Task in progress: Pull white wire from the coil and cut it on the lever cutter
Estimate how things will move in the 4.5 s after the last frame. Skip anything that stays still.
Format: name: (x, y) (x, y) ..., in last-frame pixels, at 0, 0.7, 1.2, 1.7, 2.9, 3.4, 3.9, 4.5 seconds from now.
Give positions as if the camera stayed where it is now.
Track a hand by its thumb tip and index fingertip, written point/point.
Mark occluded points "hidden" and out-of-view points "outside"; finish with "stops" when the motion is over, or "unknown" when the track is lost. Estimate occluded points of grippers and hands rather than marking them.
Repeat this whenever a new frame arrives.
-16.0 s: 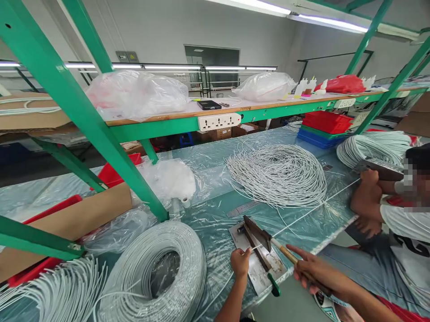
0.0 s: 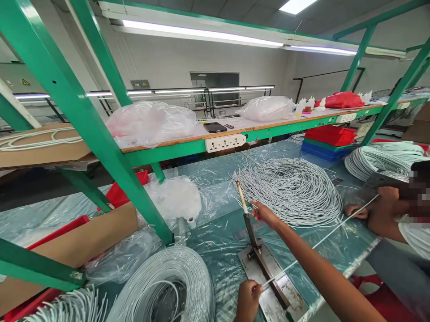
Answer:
white wire strand: hidden (280, 272) (282, 270) (280, 271) (280, 274) (278, 275) (264, 282) hidden
cutter lever with wooden handle: (246, 214) (272, 233) (297, 276) (297, 283) (300, 290) (298, 291) (296, 286) (246, 215)
right hand: (252, 203)/(247, 207) (279, 214)/(273, 230) (308, 287)/(303, 288) (310, 319)/outside (308, 319)/outside (311, 318)/(308, 319) (312, 311)/(302, 303) (239, 193)/(238, 193)

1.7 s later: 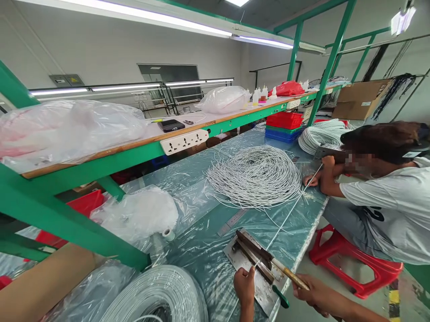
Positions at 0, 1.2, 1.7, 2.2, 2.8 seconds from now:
white wire strand: (262, 257) (263, 259) (261, 261) (250, 273) hidden
cutter lever with wooden handle: (277, 263) (280, 269) (279, 269) (276, 266) (223, 213)
left hand: (252, 263)/(248, 278) (254, 266)/(255, 280) (255, 264)/(254, 280) (246, 272)/(251, 282) unknown
right hand: (291, 292)/(298, 291) (290, 293)/(302, 297) (292, 290)/(290, 291) (291, 285)/(284, 279) (213, 193)/(212, 193)

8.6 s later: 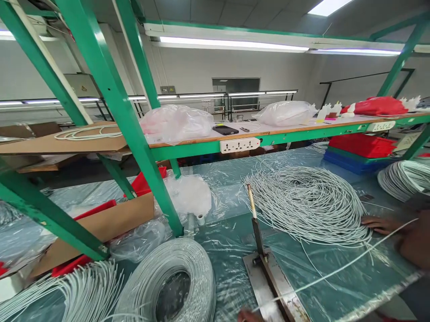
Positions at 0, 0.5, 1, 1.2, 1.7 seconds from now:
white wire strand: hidden (284, 294) (282, 284) (284, 281) (280, 277)
cutter lever with wooden handle: (255, 218) (255, 218) (255, 218) (253, 217) (270, 225)

